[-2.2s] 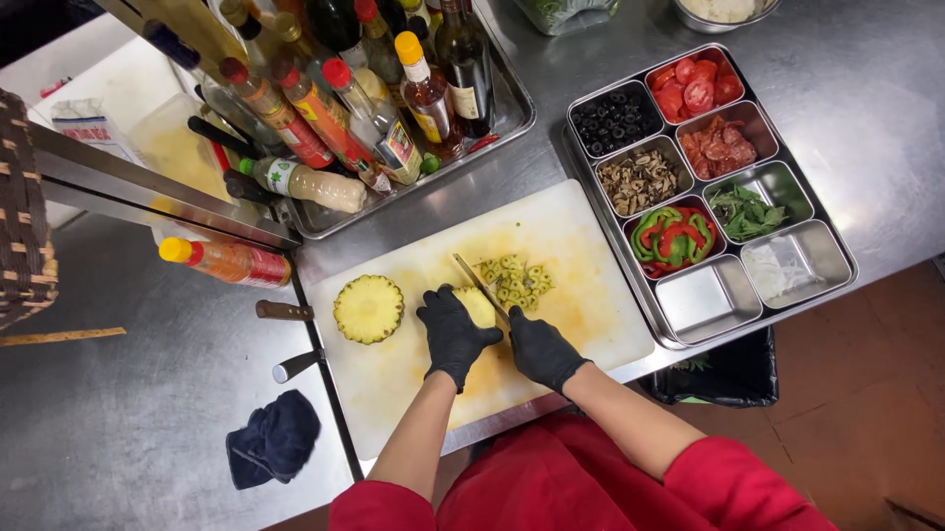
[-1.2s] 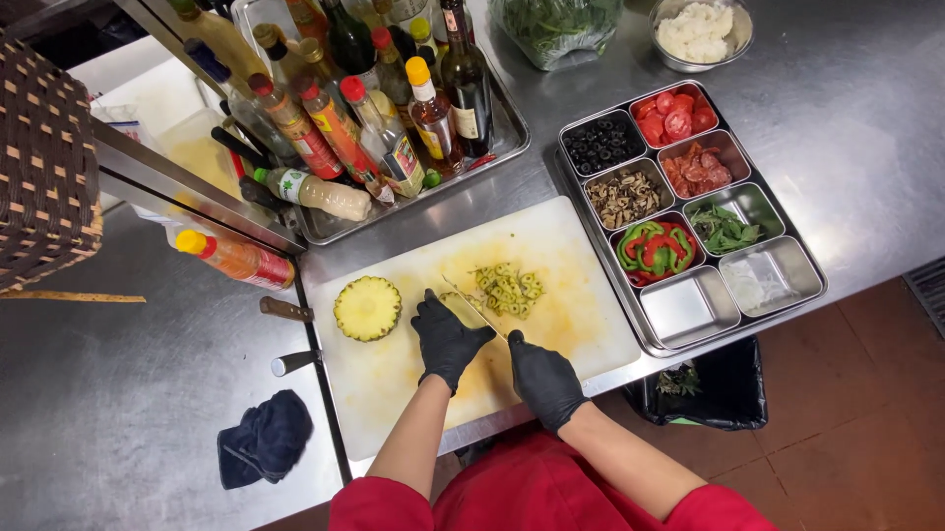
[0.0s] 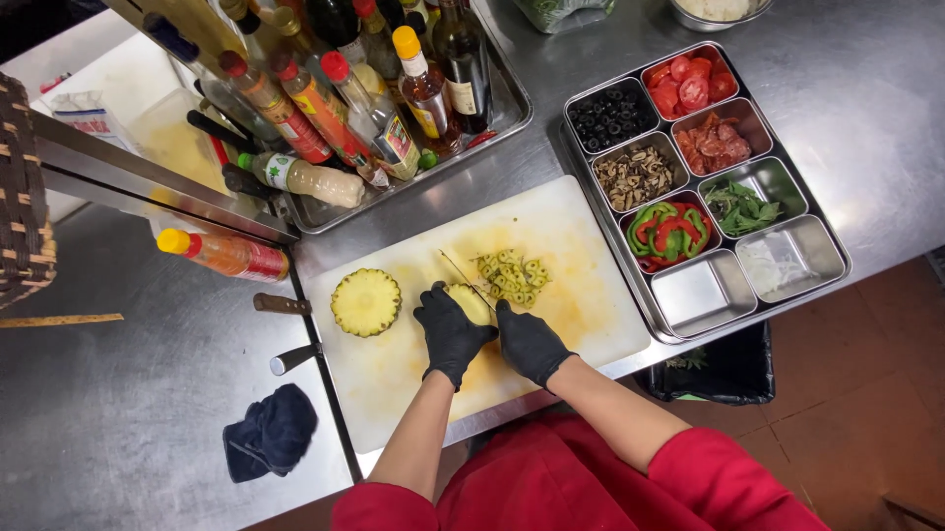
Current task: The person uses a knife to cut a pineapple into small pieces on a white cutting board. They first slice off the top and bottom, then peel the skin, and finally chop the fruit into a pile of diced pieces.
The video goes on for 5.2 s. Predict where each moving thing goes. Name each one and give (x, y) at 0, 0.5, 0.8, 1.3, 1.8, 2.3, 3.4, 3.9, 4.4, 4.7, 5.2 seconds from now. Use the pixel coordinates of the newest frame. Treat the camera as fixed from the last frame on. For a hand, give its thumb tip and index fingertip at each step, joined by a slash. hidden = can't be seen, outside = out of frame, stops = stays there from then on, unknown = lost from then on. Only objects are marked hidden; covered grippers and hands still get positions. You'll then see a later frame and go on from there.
kitchen knife with steel blade: (471, 286) (473, 287) (483, 285) (480, 306) (472, 296) stops
left hand: (501, 336)/(444, 290) (498, 337)/(443, 290) (500, 328)/(432, 290) (496, 322)/(443, 298) (497, 333)/(443, 296) (497, 334)/(441, 293) (476, 360)/(446, 278) (493, 330)/(442, 296) (494, 336)/(442, 297) (495, 342)/(445, 299) (485, 328)/(429, 287)
right hand: (506, 335)/(504, 304) (507, 338)/(508, 307) (519, 335)/(520, 309) (526, 360)/(521, 327) (517, 342)/(509, 314) (516, 346)/(512, 316) (511, 326)/(514, 304) (517, 348)/(511, 318) (509, 345)/(505, 308) (505, 344)/(504, 311) (508, 343)/(513, 317)

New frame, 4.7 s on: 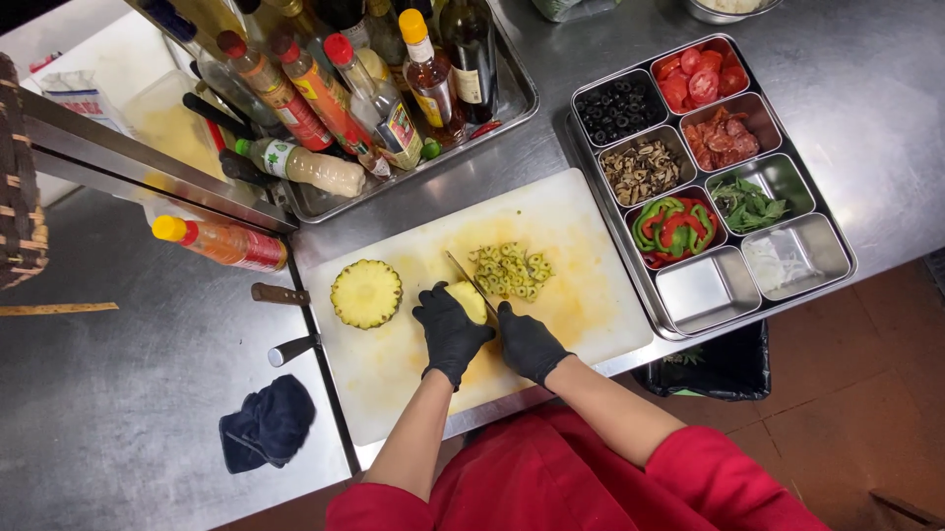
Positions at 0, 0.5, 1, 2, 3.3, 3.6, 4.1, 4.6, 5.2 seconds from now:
kitchen knife with steel blade: (475, 286) (481, 285) (472, 297) (470, 285) (491, 298) (487, 303) (475, 310) (468, 307) (476, 318)
partly peeled pineapple chunk: (464, 304) (457, 304) (456, 304) (458, 302) (445, 318) (451, 319) (449, 310) stops
left hand: (497, 336)/(447, 292) (488, 323)/(431, 280) (484, 322)/(435, 283) (485, 329)/(444, 281) (476, 350)/(430, 286) (473, 342)/(433, 290) (482, 330)/(431, 294) stops
right hand: (508, 338)/(507, 306) (512, 338)/(516, 312) (513, 353)/(512, 321) (503, 333)/(500, 307) (522, 342)/(525, 329) (521, 349)/(523, 328) (515, 360)/(514, 347) (503, 361)/(507, 361) (512, 369)/(513, 363)

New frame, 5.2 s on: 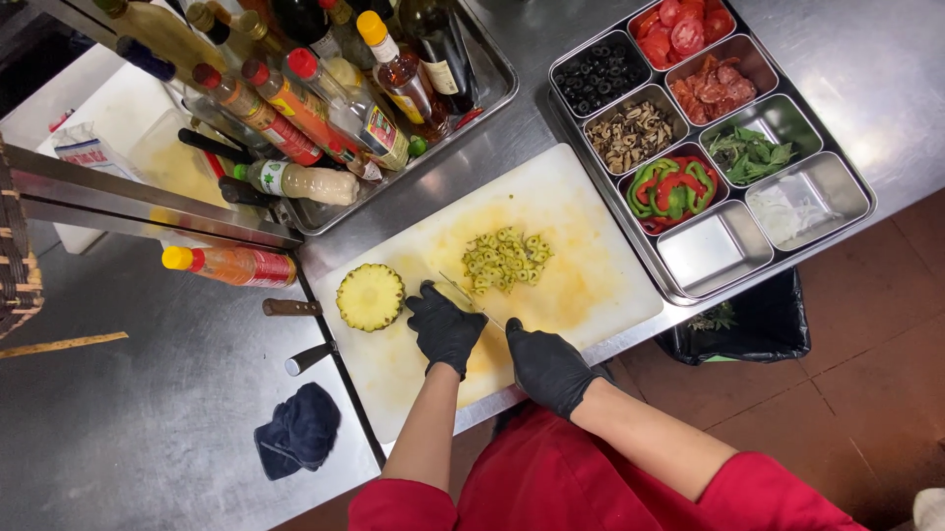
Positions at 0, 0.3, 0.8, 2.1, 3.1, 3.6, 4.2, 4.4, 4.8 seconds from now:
kitchen knife with steel blade: (475, 305) (471, 299) (472, 299) (482, 311) (478, 296) (495, 299) (484, 317) (483, 313) (462, 291)
partly peeled pineapple chunk: (452, 299) (451, 300) (452, 299) (455, 303) (437, 320) (454, 319) (453, 303) stops
left hand: (479, 321)/(433, 288) (479, 326)/(433, 290) (476, 327)/(434, 289) (479, 310)/(435, 295) (438, 295)/(408, 298) (473, 354)/(442, 291) (474, 316)/(437, 295) (474, 313)/(437, 294) (489, 314)/(440, 293)
right hand: (516, 352)/(518, 346) (515, 347)/(513, 329) (510, 335)/(512, 331) (522, 351)/(519, 334) (523, 349)/(522, 323) (534, 350)/(536, 318) (530, 366)/(535, 351) (526, 360)/(532, 349) (510, 332)/(501, 312)

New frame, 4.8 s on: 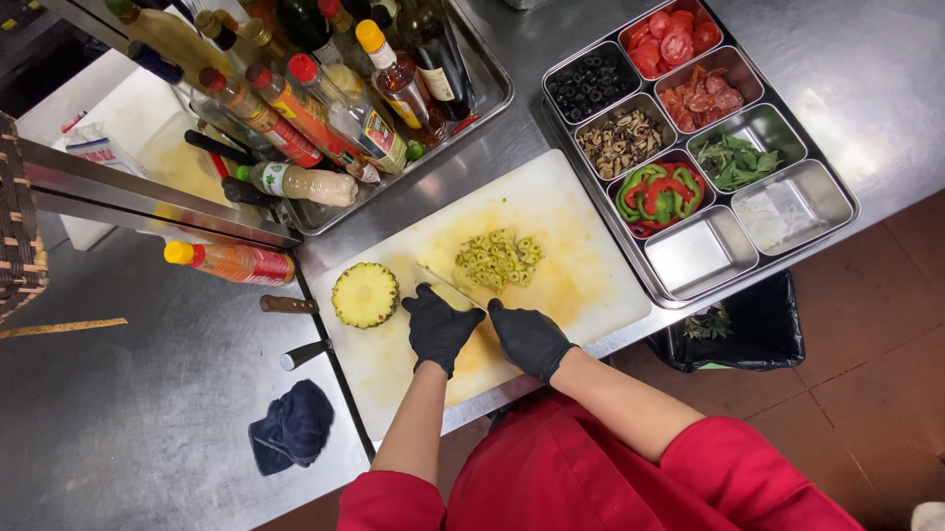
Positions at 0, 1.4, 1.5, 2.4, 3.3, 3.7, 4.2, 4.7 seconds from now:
kitchen knife with steel blade: (458, 291) (490, 315) (485, 311) (477, 274) (483, 288) (483, 275) (470, 296) (487, 301)
partly peeled pineapple chunk: (447, 299) (448, 303) (450, 303) (432, 303) (469, 329) (453, 304) stops
left hand: (483, 312)/(435, 292) (482, 321)/(436, 290) (483, 322)/(437, 289) (459, 301)/(413, 288) (457, 294)/(441, 299) (478, 325)/(436, 290) (482, 316)/(438, 291) (476, 326)/(439, 294)
right hand: (504, 332)/(495, 312) (540, 357)/(531, 339) (535, 347)/(525, 329) (517, 317)/(513, 287) (517, 324)/(519, 314) (521, 317)/(520, 297) (512, 339)/(513, 325) (531, 344)/(528, 338)

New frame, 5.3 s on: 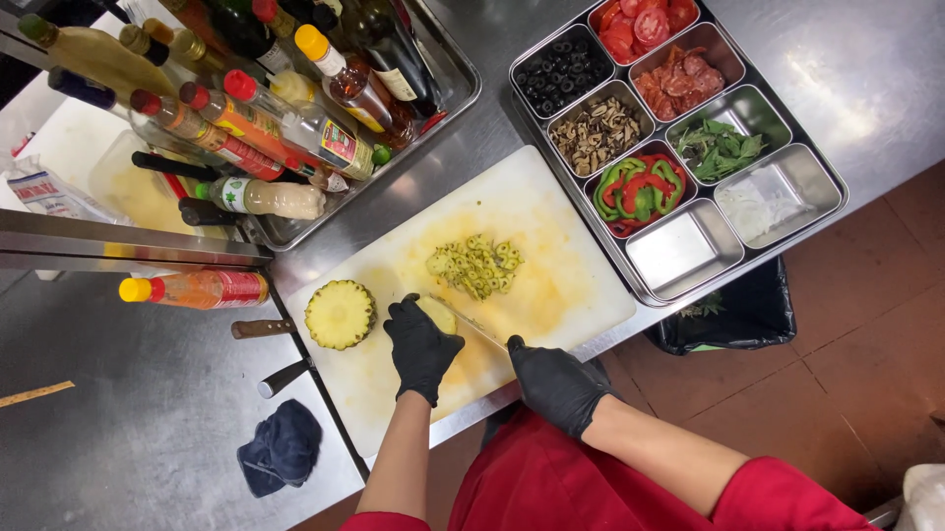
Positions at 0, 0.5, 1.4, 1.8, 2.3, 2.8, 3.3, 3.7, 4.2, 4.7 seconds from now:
kitchen knife with steel blade: (472, 323) (460, 320) (449, 302) (447, 299) (461, 322) (460, 327) (453, 314) (450, 308) (456, 299) (447, 306)
partly peeled pineapple chunk: (436, 316) (437, 315) (435, 313) (435, 316) (424, 318) (425, 318) (427, 319) (410, 328) (430, 325) (425, 307)
left hand: (460, 345)/(418, 303) (462, 344)/(419, 304) (460, 340)/(420, 302) (458, 350)/(420, 301) (456, 329)/(398, 309) (459, 328)/(405, 310) (462, 330)/(404, 309) (422, 311)/(387, 308) (445, 356)/(414, 294) (463, 321)/(398, 299)
right hand: (522, 378)/(517, 356) (504, 367)/(510, 357) (501, 341)/(492, 322) (493, 334)/(483, 307) (512, 361)/(502, 331) (515, 369)/(505, 347) (504, 351)/(492, 324) (493, 339)/(489, 312) (497, 338)/(496, 309) (500, 347)/(494, 326)

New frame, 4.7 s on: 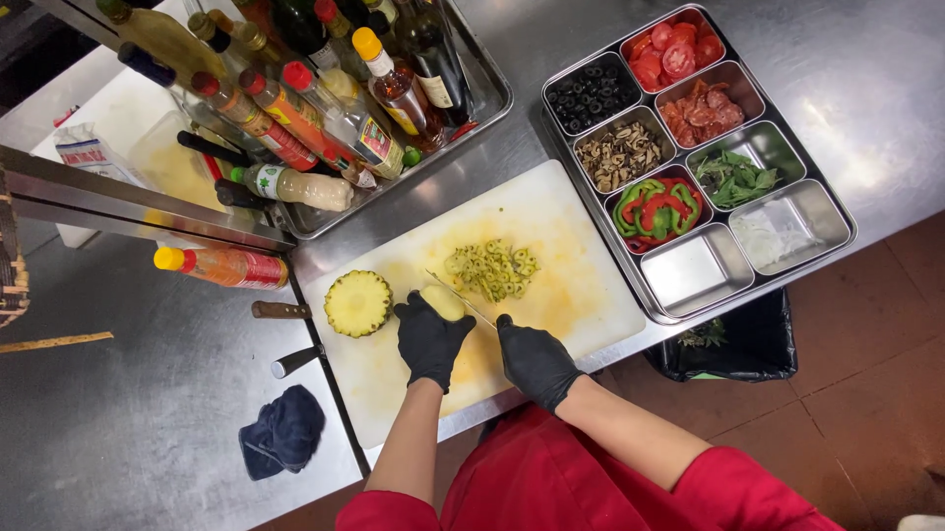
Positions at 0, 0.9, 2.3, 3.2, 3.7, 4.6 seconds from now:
kitchen knife with steel blade: (465, 302) (458, 291) (466, 297) (463, 290) (466, 302) (466, 326)
partly peeled pineapple chunk: (442, 304) (442, 305) (444, 303) (429, 318) (447, 331) (453, 321)
left hand: (477, 321)/(416, 294) (473, 322)/(420, 298) (476, 325)/(424, 289) (445, 311)/(404, 310) (475, 347)/(416, 316) (481, 340)/(442, 320)
right hand: (514, 347)/(508, 326) (497, 337)/(491, 306) (510, 339)/(503, 316) (497, 331)/(501, 309) (510, 344)/(507, 322) (520, 360)/(522, 351)

